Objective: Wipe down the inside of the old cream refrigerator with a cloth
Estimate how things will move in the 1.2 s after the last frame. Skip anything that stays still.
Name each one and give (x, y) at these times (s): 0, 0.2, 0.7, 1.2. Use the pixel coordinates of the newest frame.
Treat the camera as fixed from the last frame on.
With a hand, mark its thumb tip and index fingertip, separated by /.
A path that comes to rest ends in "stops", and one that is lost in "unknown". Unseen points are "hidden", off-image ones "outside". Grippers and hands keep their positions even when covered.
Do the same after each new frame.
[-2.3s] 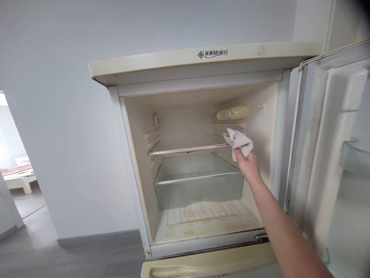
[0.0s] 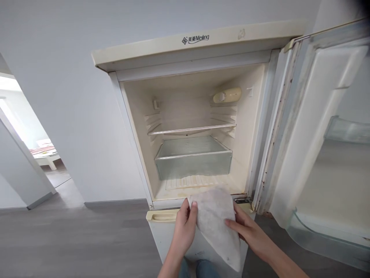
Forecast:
white cleaning cloth: (216, 225) (220, 212) (219, 231) (211, 212)
left hand: (198, 205)/(200, 210) (212, 221)/(212, 209) (208, 226)/(204, 210) (203, 212)/(197, 211)
right hand: (225, 214)/(220, 197) (227, 211)/(221, 192) (224, 214)/(216, 202) (227, 202)/(224, 208)

